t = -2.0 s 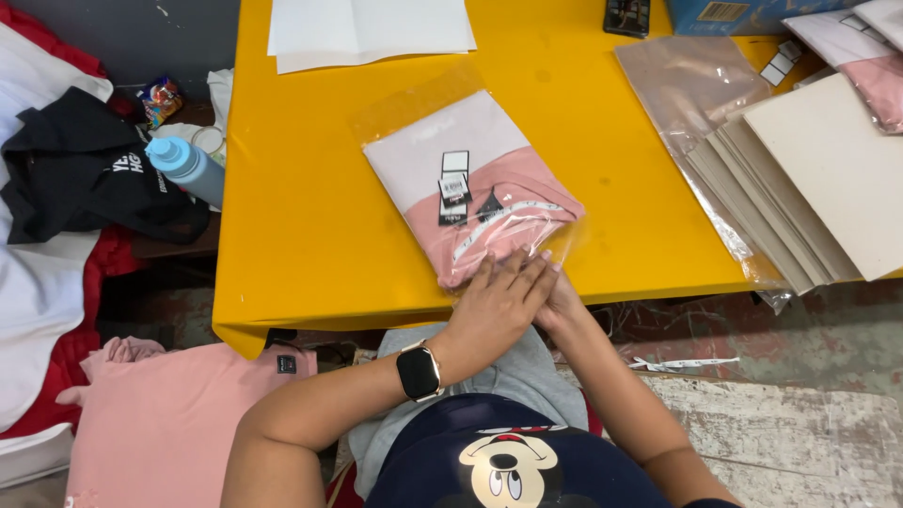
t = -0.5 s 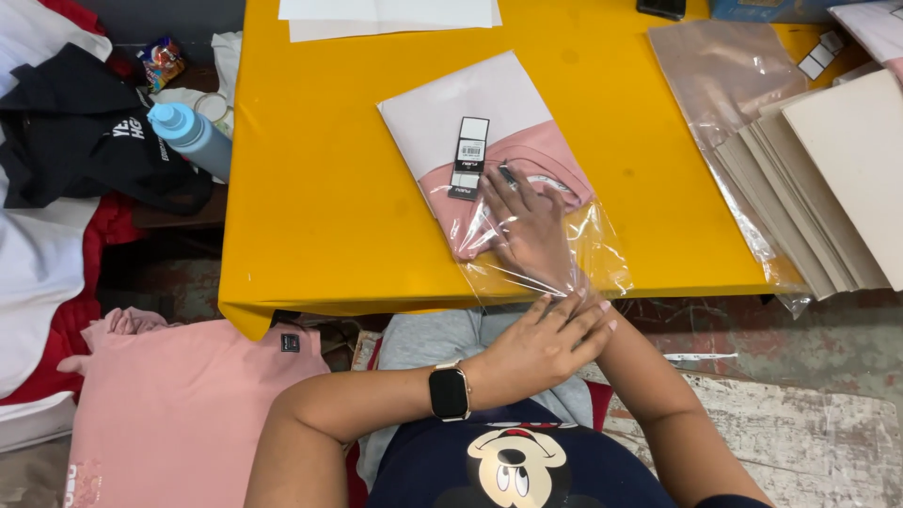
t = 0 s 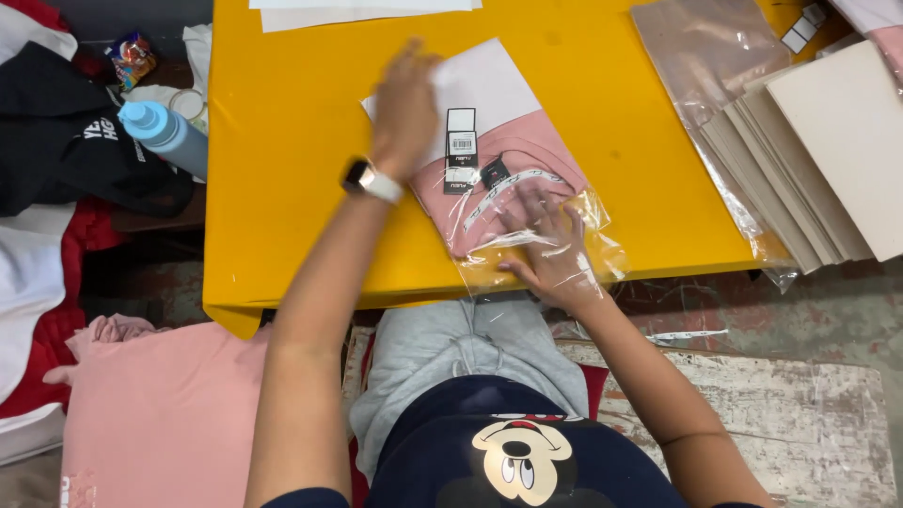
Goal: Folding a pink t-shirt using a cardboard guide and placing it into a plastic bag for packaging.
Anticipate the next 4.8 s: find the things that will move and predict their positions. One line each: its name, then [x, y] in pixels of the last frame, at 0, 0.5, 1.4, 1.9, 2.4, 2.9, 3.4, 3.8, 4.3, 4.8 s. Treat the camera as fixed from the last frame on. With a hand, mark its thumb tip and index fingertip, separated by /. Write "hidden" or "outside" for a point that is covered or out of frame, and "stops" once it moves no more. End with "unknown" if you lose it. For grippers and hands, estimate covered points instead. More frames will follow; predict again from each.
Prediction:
folded pink and white t-shirt: [477, 148] [483, 149] [444, 151] [464, 196] [466, 195] [464, 185] [518, 15] [489, 110] stops
clear plastic bag: [488, 167] [496, 166] [483, 164] [459, 173] [456, 167] [460, 164] [518, 13] [495, 142] stops
left hand: [431, 95]/[447, 68] [396, 105]/[389, 84] [347, 162]/[332, 144] [429, 158]/[419, 125] [421, 137]/[414, 110] [382, 100]/[375, 116] [405, 54]/[409, 60] [407, 186]/[410, 169] [468, 157]/[462, 121] [476, 183]/[475, 132]
right hand: [498, 263]/[500, 208] [513, 248]/[522, 196] [655, 233]/[651, 219] [524, 163]/[516, 130] [483, 126]/[469, 97] [509, 64]/[516, 84] [631, 21]/[630, 48] [589, 175]/[581, 158] [513, 200]/[506, 185] [444, 280]/[443, 274]

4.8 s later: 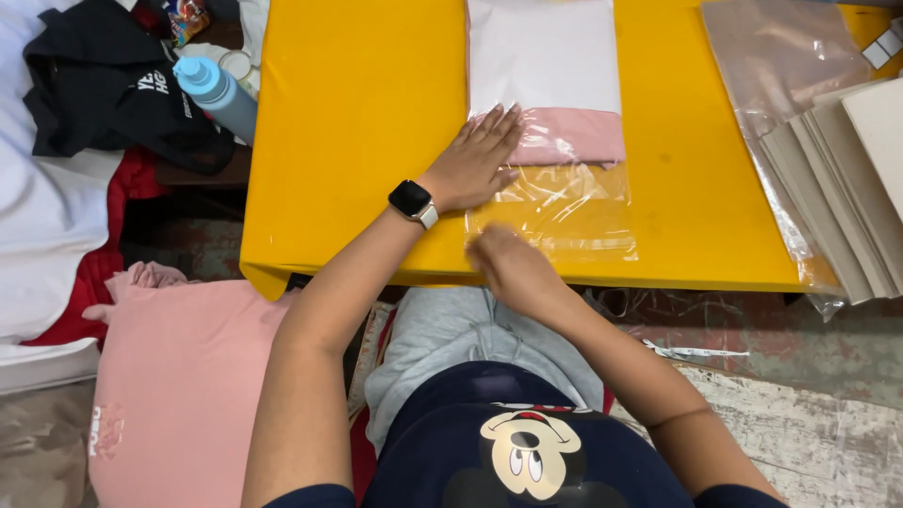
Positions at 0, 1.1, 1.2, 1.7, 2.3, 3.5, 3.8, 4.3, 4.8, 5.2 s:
folded pink and white t-shirt: [545, 82] [545, 82] [545, 82] [545, 82] [547, 113] [537, 146] [536, 141] [540, 138] [522, 159] [524, 158]
clear plastic bag: [547, 120] [543, 145] [540, 143] [544, 133] [548, 148] [537, 149] [536, 144] [540, 142] [522, 161] [524, 157]
thin adhesive backing strip: [553, 244] [534, 251] [589, 268] hidden hidden hidden hidden hidden hidden hidden
left hand: [520, 162]/[525, 110] [516, 177]/[525, 126] [515, 177]/[525, 125] [510, 170]/[524, 113] [491, 279]/[498, 203] [463, 190]/[464, 196] [464, 184]/[447, 173] [538, 166]/[522, 112] [521, 193]/[497, 133] [535, 192]/[518, 97]
right hand: [476, 256]/[476, 250] [516, 280]/[516, 281] [632, 311]/[624, 310] [768, 269]/[797, 222] [614, 245]/[601, 217] [624, 169]/[609, 192] [607, 172]/[601, 186] [611, 169]/[608, 185] [595, 251]/[600, 231] [520, 135]/[515, 92]

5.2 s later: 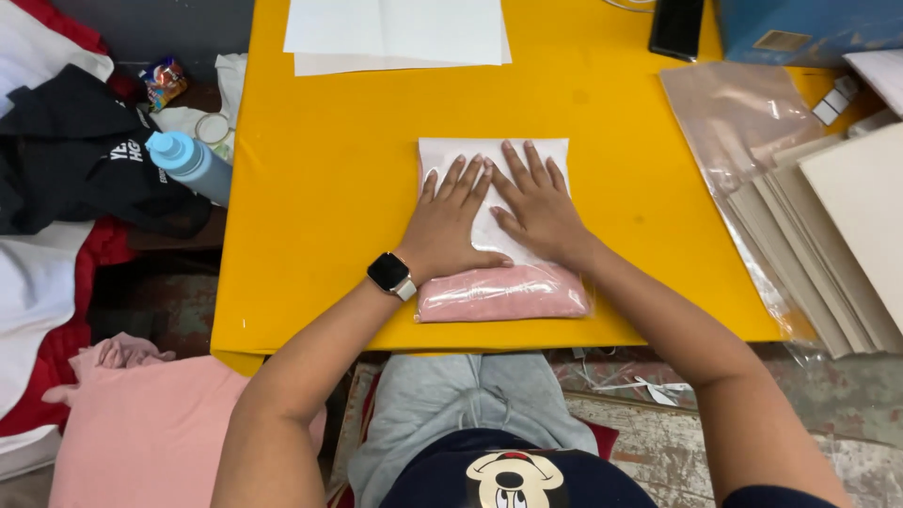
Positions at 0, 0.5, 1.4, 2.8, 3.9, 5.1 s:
folded pink and white t-shirt: [499, 230] [499, 232] [484, 227] [481, 223] [498, 220] [552, 259]
clear plastic bag: [499, 230] [499, 233] [484, 227] [481, 223] [498, 220] [552, 259]
left hand: [512, 268]/[490, 175] [510, 264]/[490, 178] [464, 172]/[419, 129] [467, 244]/[435, 198] [330, 216]/[341, 176] [532, 225]/[535, 183]
right hand: [494, 210]/[487, 168] [495, 210]/[489, 168] [610, 170]/[598, 155] [554, 249]/[556, 220] [679, 194]/[679, 162] [590, 311]/[607, 270]

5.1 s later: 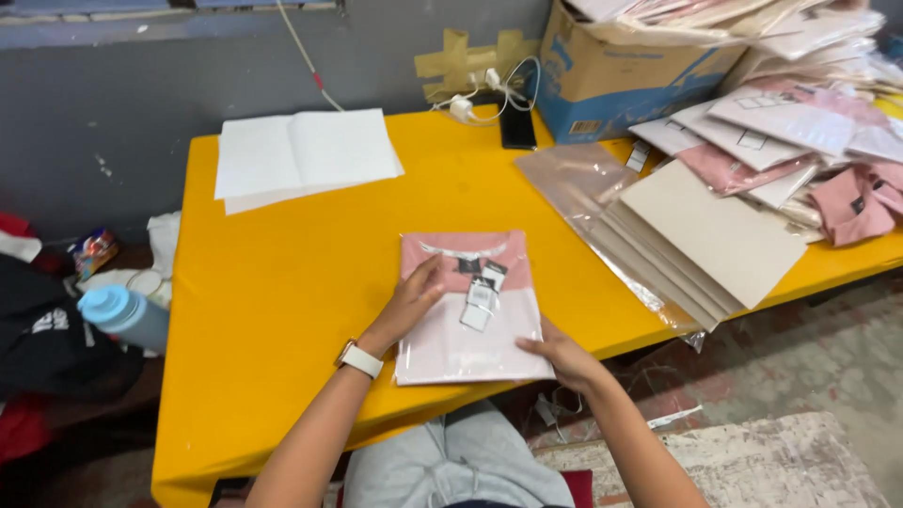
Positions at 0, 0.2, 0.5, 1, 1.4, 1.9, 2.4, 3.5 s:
folded pink and white t-shirt: [470, 306] [509, 296] [367, 294] outside hidden hidden hidden hidden
clear plastic bag: [470, 306] [509, 296] [367, 294] outside hidden hidden hidden hidden
left hand: [445, 282]/[440, 251] [417, 273]/[414, 271] [300, 300]/[297, 269] outside outside outside outside outside
right hand: [508, 337]/[517, 306] [546, 341]/[552, 307] [507, 289]/[483, 283] [428, 342]/[418, 337] outside outside outside outside

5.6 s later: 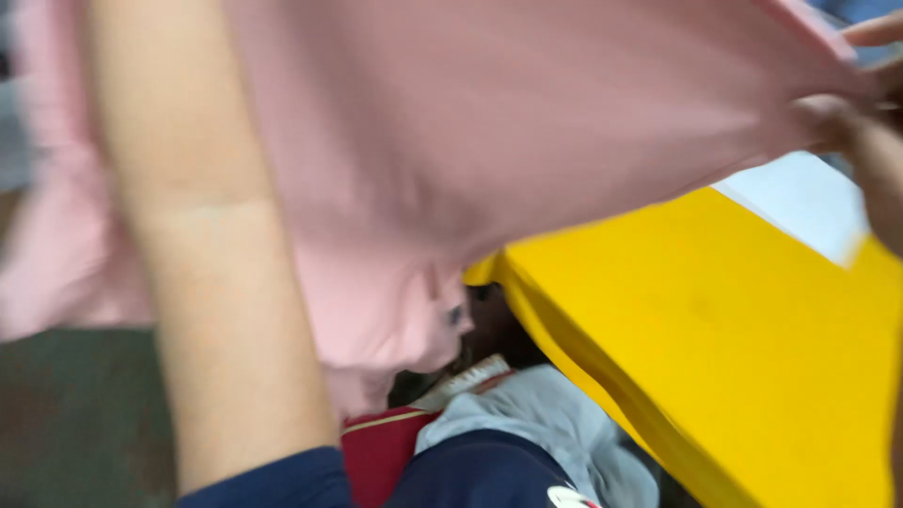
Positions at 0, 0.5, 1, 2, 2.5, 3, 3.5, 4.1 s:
pink t-shirt: [466, 127] [778, 276] [770, 363] [783, 389] [770, 376] [748, 316] [742, 306] [735, 297]
left hand: [341, 99]/[355, 85] outside outside [535, 371]/[523, 354] [544, 342]/[527, 331] [546, 331]/[534, 326] [547, 320]/[531, 315] [538, 319]/[525, 313]
right hand: [796, 106]/[839, 33] outside outside unknown

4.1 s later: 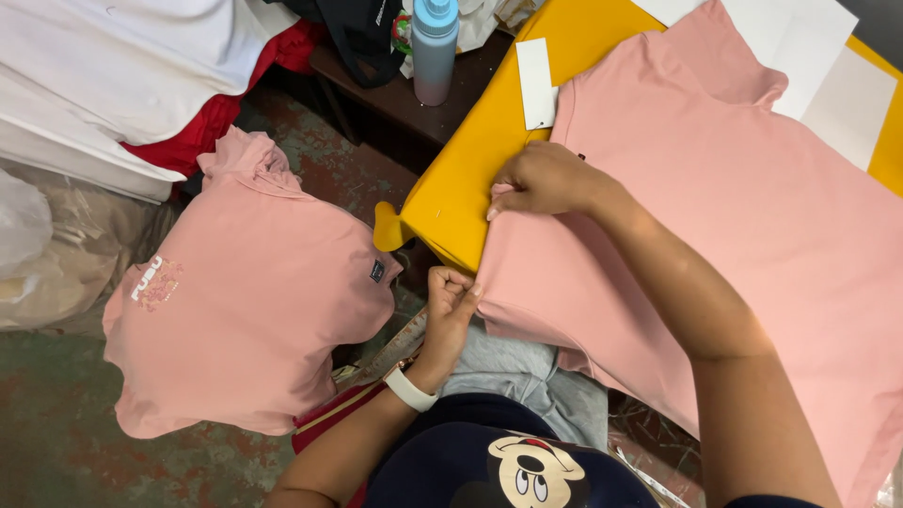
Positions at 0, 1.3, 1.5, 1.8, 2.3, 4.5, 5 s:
pink t-shirt: [705, 226] [716, 253] [706, 250] [697, 249] [694, 238] [725, 283] [725, 283]
left hand: [476, 284]/[459, 280] [590, 75]/[577, 47] [580, 59]/[568, 40] [577, 59]/[566, 43] [582, 58]/[566, 45] [526, 240]/[519, 182] [591, 344]/[602, 299]
right hand: [486, 212]/[518, 196] [604, 42]/[612, 37] [593, 38]/[614, 31] outside outside unknown

